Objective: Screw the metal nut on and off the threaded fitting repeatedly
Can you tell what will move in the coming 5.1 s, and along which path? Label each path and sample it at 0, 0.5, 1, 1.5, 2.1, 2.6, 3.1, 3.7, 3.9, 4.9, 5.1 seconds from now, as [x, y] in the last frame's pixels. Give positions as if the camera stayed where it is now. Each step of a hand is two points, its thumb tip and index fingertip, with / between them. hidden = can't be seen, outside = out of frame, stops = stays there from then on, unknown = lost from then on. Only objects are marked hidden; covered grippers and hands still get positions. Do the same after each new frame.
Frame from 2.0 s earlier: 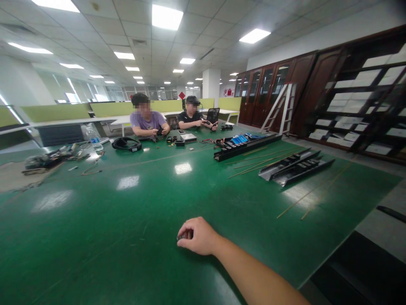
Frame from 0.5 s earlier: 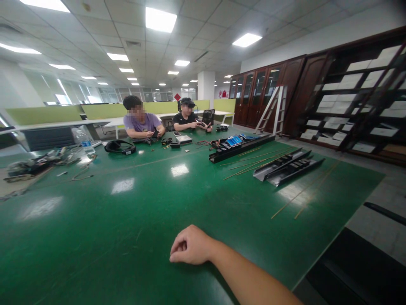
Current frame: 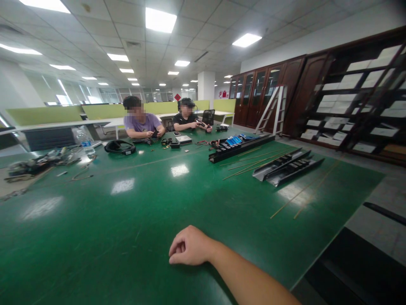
black and silver threaded fitting: hidden [125, 252] [160, 246] [159, 249] [160, 248] [158, 248] [158, 248] [158, 248] [158, 248] [161, 250] [160, 250]
right hand: [170, 264]/[170, 258] [173, 249]/[171, 239] [174, 253]/[169, 234] [173, 253]/[170, 240] [173, 249]/[170, 243] [171, 245]/[169, 243] [172, 245]/[170, 242] [173, 249]/[170, 242] [173, 248]/[170, 242] [170, 254]/[168, 246] [170, 252]/[168, 245]

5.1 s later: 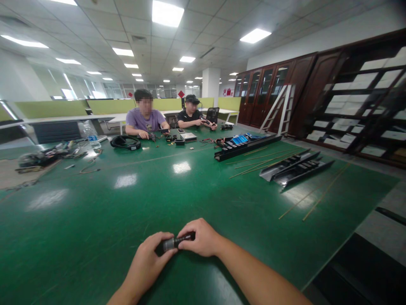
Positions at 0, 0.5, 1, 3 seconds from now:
right hand: [179, 248]/[177, 241] [180, 245]/[178, 239] [181, 243]/[179, 237] [186, 240]/[182, 234]

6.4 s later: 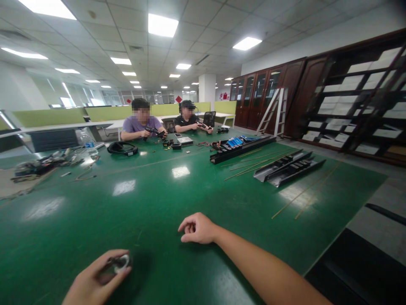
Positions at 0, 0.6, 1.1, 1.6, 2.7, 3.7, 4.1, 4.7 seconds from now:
black and silver threaded fitting: [119, 264] [156, 243] [161, 243] [161, 243] [163, 245] [161, 246] stops
left hand: [131, 270]/[128, 258] [164, 246]/[162, 236] [164, 247]/[163, 232] [166, 245]/[167, 235] [165, 247]/[161, 246] [165, 249]/[163, 242] [164, 249]/[165, 237] [162, 248]/[165, 237]
right hand: [181, 243]/[179, 233] [172, 253]/[168, 230] [175, 259]/[170, 238] [177, 258]/[170, 232] [174, 253]/[169, 238] [176, 247]/[176, 240] stops

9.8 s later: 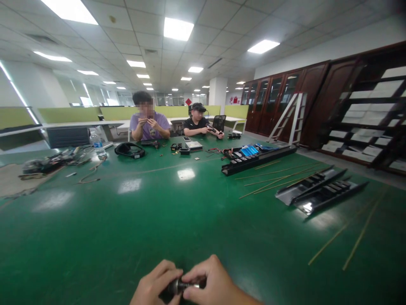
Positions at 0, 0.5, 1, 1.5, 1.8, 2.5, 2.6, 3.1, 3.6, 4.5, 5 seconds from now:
black and silver threaded fitting: [176, 287] [179, 285] [177, 287] [177, 287] [176, 289] [176, 285] [176, 286] [174, 285] [173, 283] [171, 280] [170, 279]
small metal nut: [192, 285] [194, 281] [192, 279] [193, 282] [192, 281] [192, 280] [192, 281] [191, 277] [191, 275] [193, 272] [194, 270]
right hand: [184, 295]/[180, 285] [190, 291]/[185, 282] [189, 296]/[183, 283] [188, 299]/[185, 283] [188, 297]/[186, 283] [188, 296]/[185, 283] [188, 296]/[186, 284] [188, 287]/[188, 282] [190, 286]/[187, 280] [192, 282]/[190, 276] [193, 278]/[191, 272]

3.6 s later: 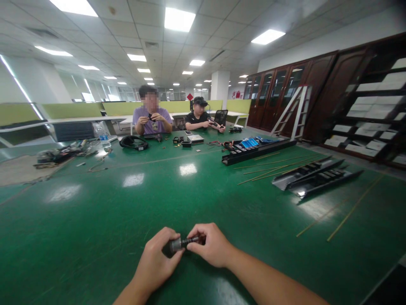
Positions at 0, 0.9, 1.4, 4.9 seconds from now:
right hand: [190, 248]/[188, 243] [192, 245]/[190, 240] [193, 242]/[192, 237] [189, 262]/[189, 262]

